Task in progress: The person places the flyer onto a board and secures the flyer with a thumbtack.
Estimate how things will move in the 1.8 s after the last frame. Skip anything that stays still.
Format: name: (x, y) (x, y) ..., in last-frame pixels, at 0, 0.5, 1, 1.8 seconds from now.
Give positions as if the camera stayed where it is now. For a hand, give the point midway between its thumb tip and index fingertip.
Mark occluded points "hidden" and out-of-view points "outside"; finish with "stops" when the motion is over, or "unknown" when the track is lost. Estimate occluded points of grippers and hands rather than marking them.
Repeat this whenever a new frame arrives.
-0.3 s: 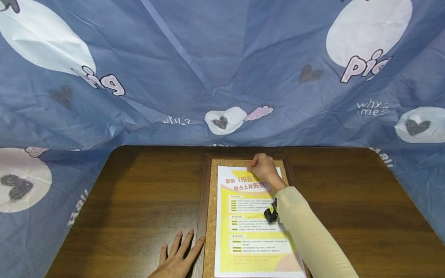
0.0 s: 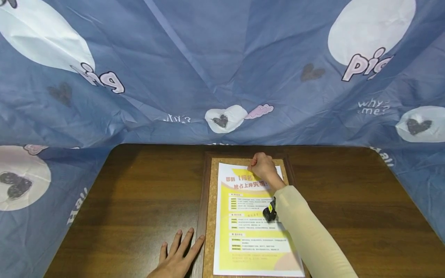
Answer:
right hand: (246, 166) (246, 166) (248, 164) (262, 162)

